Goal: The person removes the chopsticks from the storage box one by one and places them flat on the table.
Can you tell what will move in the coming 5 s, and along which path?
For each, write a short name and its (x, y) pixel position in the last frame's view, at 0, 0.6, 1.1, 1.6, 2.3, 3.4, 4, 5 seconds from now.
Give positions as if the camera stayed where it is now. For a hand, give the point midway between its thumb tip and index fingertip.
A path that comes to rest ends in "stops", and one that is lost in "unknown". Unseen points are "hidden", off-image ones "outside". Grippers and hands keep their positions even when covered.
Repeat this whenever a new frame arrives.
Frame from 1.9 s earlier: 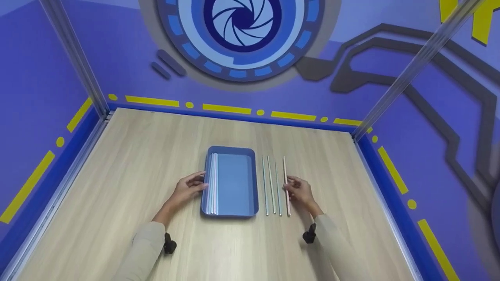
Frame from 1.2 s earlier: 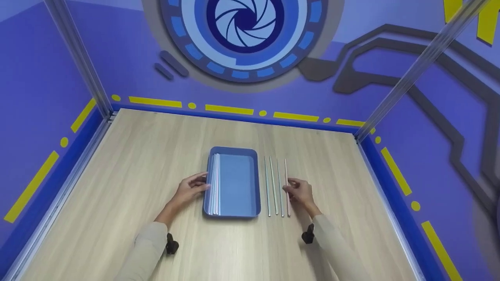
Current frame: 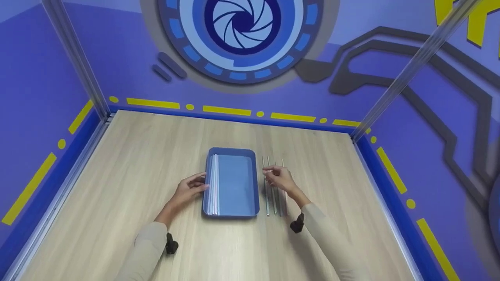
light blue chopstick: (218, 185) (218, 185) (218, 185) (217, 184) (225, 186) (233, 179) (242, 176) (263, 179)
right hand: (267, 174) (241, 173) (224, 182) (221, 185) (227, 186) (233, 178) (243, 174) (264, 175)

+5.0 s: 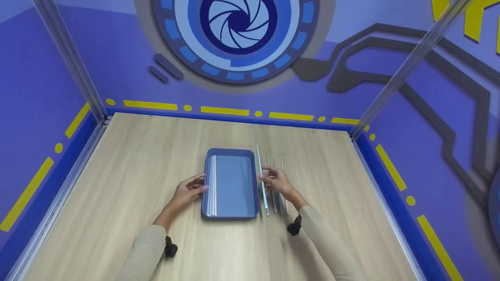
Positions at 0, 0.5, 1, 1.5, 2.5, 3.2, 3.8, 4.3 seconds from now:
light blue chopstick: (262, 180) (276, 180) (290, 184) stops
right hand: (263, 175) (278, 178) (292, 182) (293, 184) (290, 179) (250, 173) (220, 180) (221, 180)

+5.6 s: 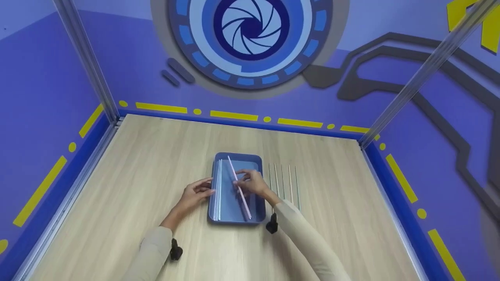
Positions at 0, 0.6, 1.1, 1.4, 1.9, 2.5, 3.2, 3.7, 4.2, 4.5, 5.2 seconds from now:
pink chopstick: (239, 187) (243, 187) (250, 186) (257, 185) (270, 186) (291, 190) (302, 193) (306, 197) stops
right hand: (237, 181) (242, 179) (250, 178) (257, 178) (270, 178) (291, 182) (305, 186) (307, 190) (307, 190) (307, 187) (280, 169)

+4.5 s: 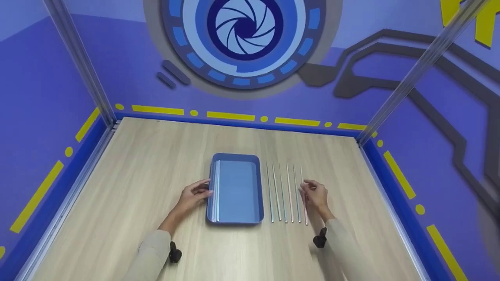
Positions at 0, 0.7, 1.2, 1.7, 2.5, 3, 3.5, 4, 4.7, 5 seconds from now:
pale green chopstick: (218, 191) (218, 191) (218, 191) (218, 191) (224, 191) (235, 190) (238, 189) (241, 187) (245, 185) (253, 182)
right hand: (305, 185) (278, 169) (239, 178) (225, 186) (226, 187) (234, 189) (238, 186) (239, 182) (245, 176) (253, 174)

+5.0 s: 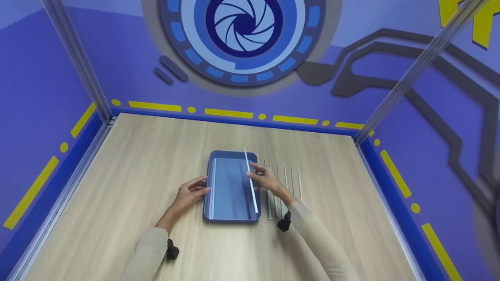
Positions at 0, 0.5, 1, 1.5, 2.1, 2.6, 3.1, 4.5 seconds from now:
pale green chopstick: (251, 180) (266, 183) (278, 184) (292, 187) (307, 194) stops
right hand: (251, 172) (266, 174) (278, 175) (293, 179) (308, 186) (309, 187) (313, 186) (249, 173)

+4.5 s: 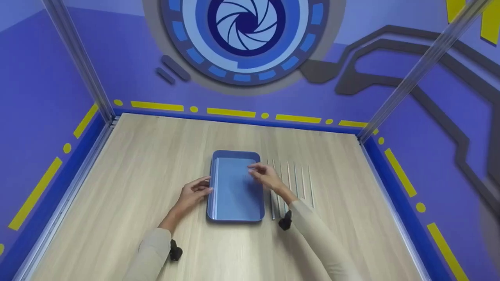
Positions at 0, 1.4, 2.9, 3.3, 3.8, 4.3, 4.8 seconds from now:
light blue chopstick: (216, 188) (219, 188) (243, 183) (247, 181) (260, 175) (281, 175) (300, 180)
right hand: (252, 173) (224, 180) (242, 175) (247, 171) (262, 166) (284, 167) (302, 171)

